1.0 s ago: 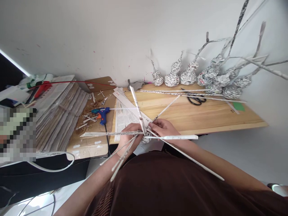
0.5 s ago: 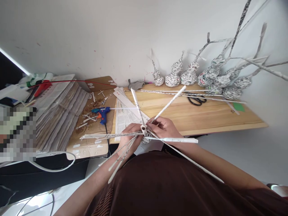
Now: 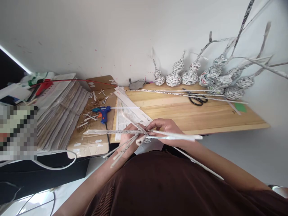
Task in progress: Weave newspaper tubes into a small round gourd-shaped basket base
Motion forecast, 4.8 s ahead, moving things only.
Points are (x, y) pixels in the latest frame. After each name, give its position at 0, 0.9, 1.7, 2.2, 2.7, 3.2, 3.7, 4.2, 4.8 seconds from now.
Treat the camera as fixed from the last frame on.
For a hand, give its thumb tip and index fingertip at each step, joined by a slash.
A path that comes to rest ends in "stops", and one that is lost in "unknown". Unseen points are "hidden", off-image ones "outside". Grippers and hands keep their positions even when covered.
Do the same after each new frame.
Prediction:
left hand: (144, 130)/(145, 131) (143, 128)/(144, 128) (144, 129)/(147, 131) (144, 130)/(147, 132) (145, 130)/(148, 135) (143, 131)/(147, 134) (143, 134)/(149, 129) (144, 129)/(150, 129) (147, 128)/(147, 127)
right hand: (149, 133)/(147, 132) (152, 129)/(146, 131) (150, 127)/(152, 125) (152, 131)/(153, 133) (153, 132)/(152, 132) (150, 141)/(148, 133) (154, 129)/(149, 129) (151, 124)/(148, 125) (154, 127)/(150, 128)

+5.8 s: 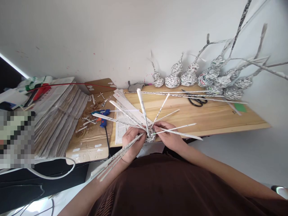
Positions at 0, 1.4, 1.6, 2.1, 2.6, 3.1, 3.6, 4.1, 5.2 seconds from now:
left hand: (144, 131)/(145, 134) (146, 130)/(148, 131) (145, 130)/(148, 132) (146, 130)/(148, 133) (146, 129)/(148, 132) (147, 129)/(149, 133) (145, 129)/(148, 128) (146, 130)/(150, 131) (144, 130)/(147, 133)
right hand: (154, 126)/(152, 128) (148, 130)/(145, 128) (154, 128)/(152, 127) (151, 128)/(151, 121) (150, 127)/(148, 121) (150, 124)/(149, 123) (153, 129)/(149, 130) (153, 127)/(152, 127) (149, 134)/(150, 133)

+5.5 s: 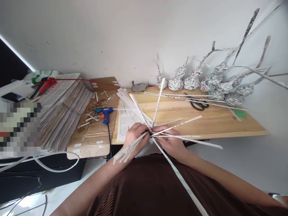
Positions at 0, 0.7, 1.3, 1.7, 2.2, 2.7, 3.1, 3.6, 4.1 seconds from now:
left hand: (146, 132)/(150, 131) (152, 130)/(153, 128) (150, 132)/(155, 132) (149, 131)/(154, 133) (149, 133)/(153, 132) stops
right hand: (155, 134)/(153, 132) (156, 134)/(152, 136) (157, 134)/(155, 135) (157, 133)/(157, 134) (160, 127)/(166, 133) (152, 125)/(152, 126) (156, 130)/(154, 130) (151, 129)/(152, 130) (156, 132)/(154, 133)

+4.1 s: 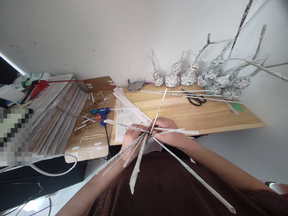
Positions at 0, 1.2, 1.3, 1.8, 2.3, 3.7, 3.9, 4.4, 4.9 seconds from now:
right hand: (154, 131)/(151, 131) (156, 125)/(155, 126) (155, 123)/(155, 125) (155, 143)/(152, 127) (164, 165)/(150, 125) (152, 125)/(154, 126) (153, 124)/(154, 126) (156, 128)/(156, 130) (157, 132)/(156, 132)

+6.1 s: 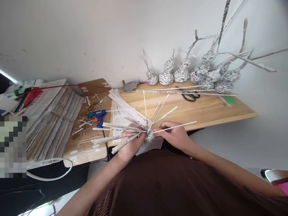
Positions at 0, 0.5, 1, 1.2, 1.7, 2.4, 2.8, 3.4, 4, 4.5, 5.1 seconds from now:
unfinished woven newspaper basket with long spokes: (149, 136) (148, 137) (149, 137) (149, 136) (149, 137) (148, 136) (148, 136) (147, 137) (146, 138) (145, 134) (144, 132)
left hand: (144, 129)/(145, 131) (145, 131)/(146, 131) (146, 131)/(146, 132) (145, 132)/(146, 133) (145, 131)/(147, 133) (146, 131)/(147, 130) (145, 131)/(146, 129) (144, 133)/(146, 130) (143, 130)/(145, 129) (141, 127)/(142, 125) (139, 128)/(146, 128)
right hand: (154, 129)/(158, 132) (150, 133)/(146, 131) (152, 131)/(148, 132) (153, 129)/(150, 128) (150, 127)/(150, 123) (152, 129)/(150, 129) (152, 131)/(152, 128) (151, 135)/(150, 135) (152, 137)/(149, 140) (151, 129)/(145, 130) (151, 127)/(147, 127)

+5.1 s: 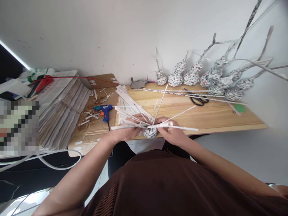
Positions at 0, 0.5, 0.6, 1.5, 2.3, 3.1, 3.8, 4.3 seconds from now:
unfinished woven newspaper basket with long spokes: (151, 131) (151, 132) (151, 132) (152, 134) (153, 135) stops
left hand: (147, 127)/(154, 127) (148, 126)/(151, 127) (148, 127)/(152, 127) (148, 128)/(150, 128) (149, 129)/(151, 128) (148, 131)/(151, 133) stops
right hand: (158, 126)/(154, 126) (156, 125)/(153, 125) (156, 125)/(153, 125) (157, 127)/(154, 127) (157, 127)/(157, 128) (161, 130)/(157, 130) (150, 125)/(152, 127) (159, 133)/(156, 136)

